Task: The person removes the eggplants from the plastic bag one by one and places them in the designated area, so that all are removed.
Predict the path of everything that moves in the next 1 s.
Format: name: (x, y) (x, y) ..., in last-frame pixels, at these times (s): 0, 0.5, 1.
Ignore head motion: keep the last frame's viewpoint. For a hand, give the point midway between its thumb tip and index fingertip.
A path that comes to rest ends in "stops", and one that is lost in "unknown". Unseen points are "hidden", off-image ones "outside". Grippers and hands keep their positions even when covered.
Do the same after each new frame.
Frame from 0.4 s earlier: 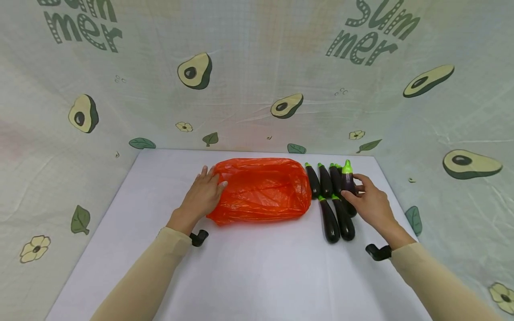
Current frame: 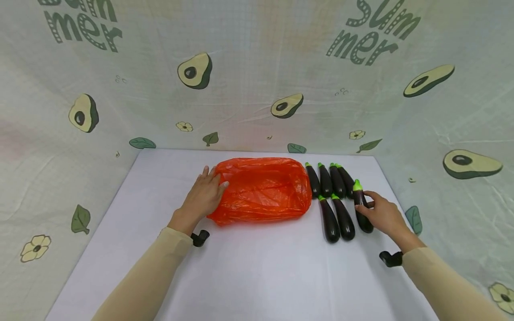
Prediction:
dark purple eggplant with green stem: (362, 209) (359, 217) (357, 218)
right hand: (365, 202) (362, 210) (360, 211)

